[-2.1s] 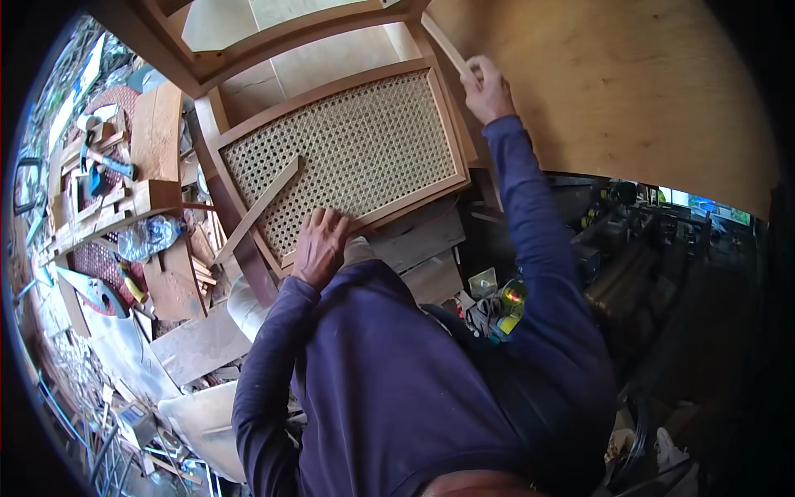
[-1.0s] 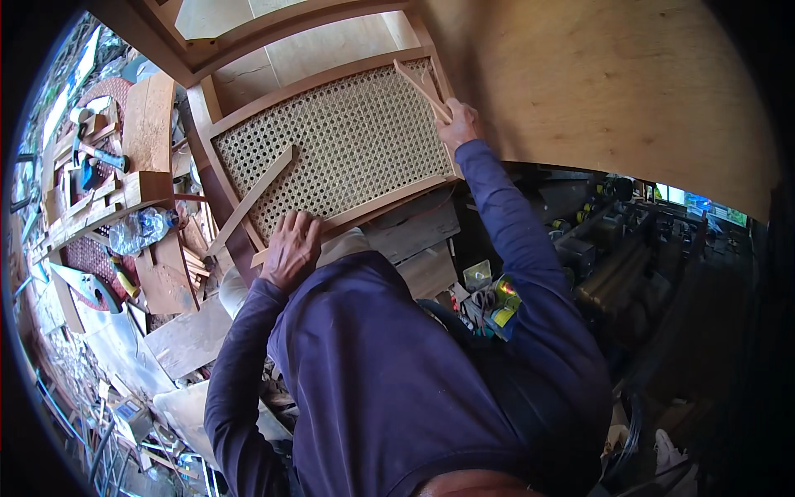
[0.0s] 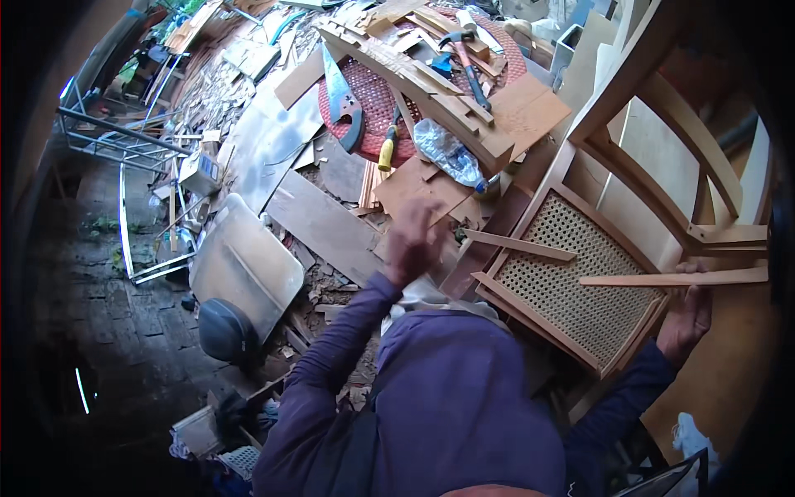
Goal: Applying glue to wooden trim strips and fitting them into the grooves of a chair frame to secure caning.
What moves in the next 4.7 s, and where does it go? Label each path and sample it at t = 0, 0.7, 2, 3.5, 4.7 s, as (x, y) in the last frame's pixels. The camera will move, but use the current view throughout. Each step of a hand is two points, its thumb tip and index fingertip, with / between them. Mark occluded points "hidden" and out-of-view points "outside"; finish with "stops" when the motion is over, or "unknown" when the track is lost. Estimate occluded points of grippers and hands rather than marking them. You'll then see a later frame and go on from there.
long curved wooden trim strip: (677, 280) (602, 253) (566, 211) (598, 211) (595, 214)
plastic glue bottle with blue cap: (447, 154) (449, 151) (472, 182) (483, 218) (444, 221)
left hand: (442, 220)/(439, 205) (446, 167)/(461, 145) (474, 201)/(497, 182) (485, 212)/(483, 202) (448, 217)/(440, 212)
right hand: (695, 291)/(698, 262) (622, 262)/(629, 236) (582, 218)/(581, 195) (580, 224)/(583, 196) (618, 224)/(620, 197)

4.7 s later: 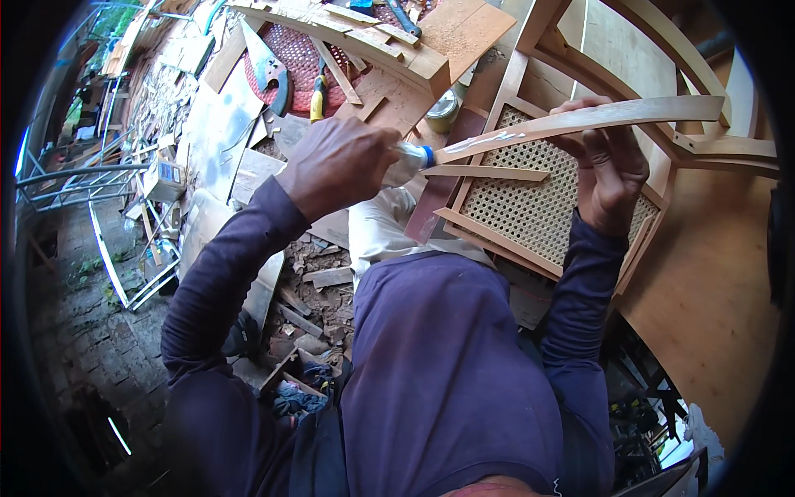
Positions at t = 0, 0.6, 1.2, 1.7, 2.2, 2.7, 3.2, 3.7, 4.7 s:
long curved wooden trim strip: (559, 123) (561, 126) (569, 132) (570, 129) (565, 120) (474, 110) (459, 102) (456, 112) (481, 103)
plastic glue bottle with blue cap: (383, 163) (379, 169) (374, 167) (354, 166) (354, 157) (404, 46) outside outside (396, 63)
left hand: (386, 157)/(377, 154) (387, 162)/(382, 159) (382, 167)/(384, 156) (365, 167)/(367, 153) (368, 163)/(371, 140) (415, 61)/(437, 33) outside (469, 6)/outside (435, 74)/(429, 45)
right hand: (590, 133)/(588, 100) (587, 134)/(583, 103) (593, 139)/(589, 111) (612, 138)/(607, 110) (573, 127)/(570, 96) (471, 147)/(467, 108) (450, 139)/(450, 106) (452, 146)/(449, 113) (474, 125)/(479, 106)

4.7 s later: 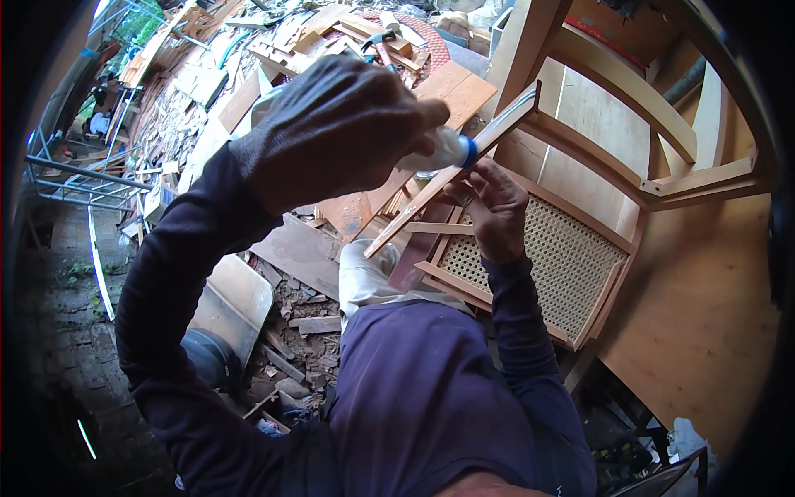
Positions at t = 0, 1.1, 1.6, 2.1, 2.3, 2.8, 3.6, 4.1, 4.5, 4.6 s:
long curved wooden trim strip: (453, 170) (461, 179) (462, 175) (496, 175) (496, 176) (504, 175) (586, 178) (561, 215) stops
plastic glue bottle with blue cap: (385, 139) (345, 189) (345, 182) (330, 183) (325, 200) (332, 218) (326, 179) (343, 185) (353, 188) (352, 187)
left hand: (414, 149)/(410, 126) (394, 183)/(390, 175) (379, 178)/(381, 172) (364, 188)/(358, 169) (356, 202)/(350, 186) (357, 216)/(356, 211) (330, 183)/(334, 171) (346, 185)/(360, 179) (360, 189)/(368, 178) (359, 190)/(367, 176)
right hand: (447, 189)/(451, 173) (465, 193)/(465, 166) (469, 185)/(466, 159) (531, 175)/(534, 145) (535, 174)/(542, 145) (537, 178)/(543, 144) (582, 183)/(572, 162) (564, 223)/(559, 206) (559, 223)/(549, 205) (555, 218)/(546, 202)

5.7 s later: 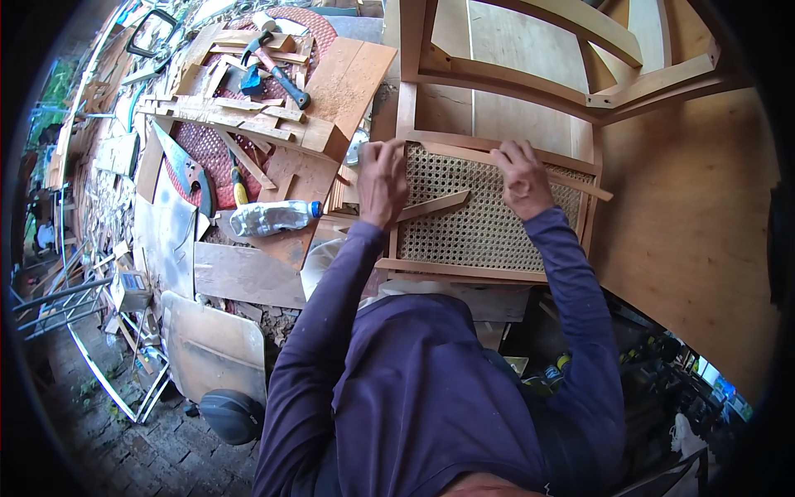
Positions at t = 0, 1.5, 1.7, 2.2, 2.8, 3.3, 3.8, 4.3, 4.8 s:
long curved wooden trim strip: (519, 165) (541, 186) (535, 182) (528, 182) (518, 181) (512, 179) (513, 182) (517, 178) (500, 166)
left hand: (400, 158)/(400, 143) (391, 228)/(399, 184) (388, 234)/(395, 194) (388, 240)/(396, 194) (369, 203)/(380, 176) (385, 236)/(399, 193) (380, 237)/(398, 194) (402, 242)/(410, 200) (398, 172)/(385, 154)
right hand: (510, 170)/(497, 153) (552, 198)/(547, 178) (545, 195)/(539, 173) (539, 193)/(531, 171) (529, 189)/(520, 170) (522, 190)/(513, 169) (523, 192)/(516, 171) (528, 187)/(517, 168) (498, 171)/(485, 154)

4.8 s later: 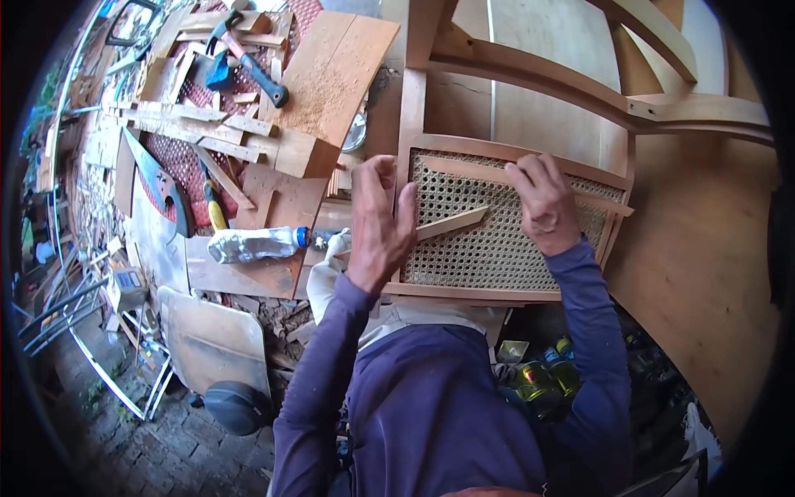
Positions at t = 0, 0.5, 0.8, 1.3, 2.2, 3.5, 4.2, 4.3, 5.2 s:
long curved wooden trim strip: (530, 181) (524, 174) (524, 171) (525, 175) (526, 173) (527, 169) stops
left hand: (408, 186)/(392, 163) (420, 164)/(392, 148) (420, 159)/(395, 144) (398, 150)/(381, 139) (407, 152)/(384, 133) (462, 161)/(482, 133) (484, 158)/(498, 133) (488, 162)/(501, 134) (342, 292)/(330, 280)
right hand: (527, 187)/(514, 166) (513, 181)/(501, 158) (516, 178)/(504, 159) (486, 175)/(492, 167) (501, 173)/(502, 163) (577, 130)/(572, 148) (549, 165)/(567, 146) (533, 173)/(551, 150) (448, 245)/(446, 237)

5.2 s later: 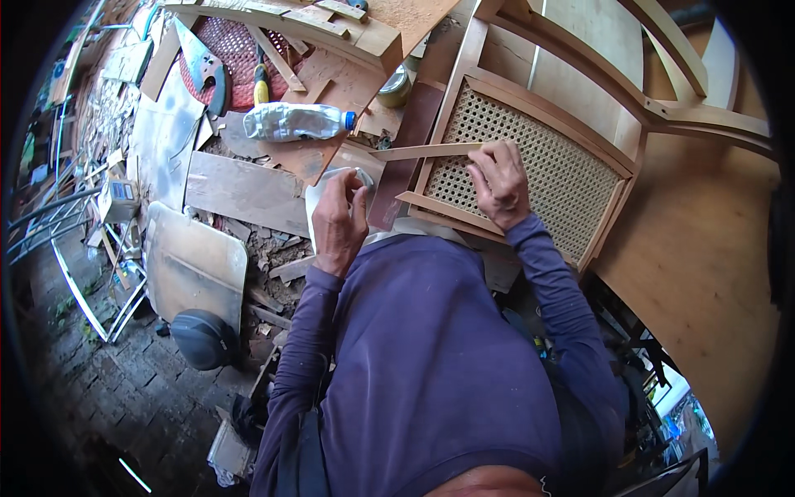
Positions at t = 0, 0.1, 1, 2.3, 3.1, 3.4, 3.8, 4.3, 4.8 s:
short mitered wooden trim strip: (422, 152) (422, 152) (438, 162) (380, 281) (285, 180) (253, 201) (326, 220) (392, 184) (362, 146)
thin straight wooden strip: hidden hidden (594, 305) (406, 304) (270, 163) (269, 131) (269, 131) hidden hidden
left hand: (366, 190)/(359, 173) (385, 187)/(382, 166) (417, 203)/(416, 188) (312, 292)/(319, 272) (286, 207)/(290, 210) (264, 223)/(269, 226) (300, 289)/(300, 283) (347, 240)/(353, 230) (345, 207)/(347, 197)
right hand: (474, 168)/(476, 158) (471, 193)/(473, 184) (451, 162)/(438, 160) (444, 301)/(436, 290) (407, 274)/(407, 264) (391, 289)/(390, 278) (289, 259)/(286, 252) (366, 234)/(366, 207) (480, 227)/(478, 211)

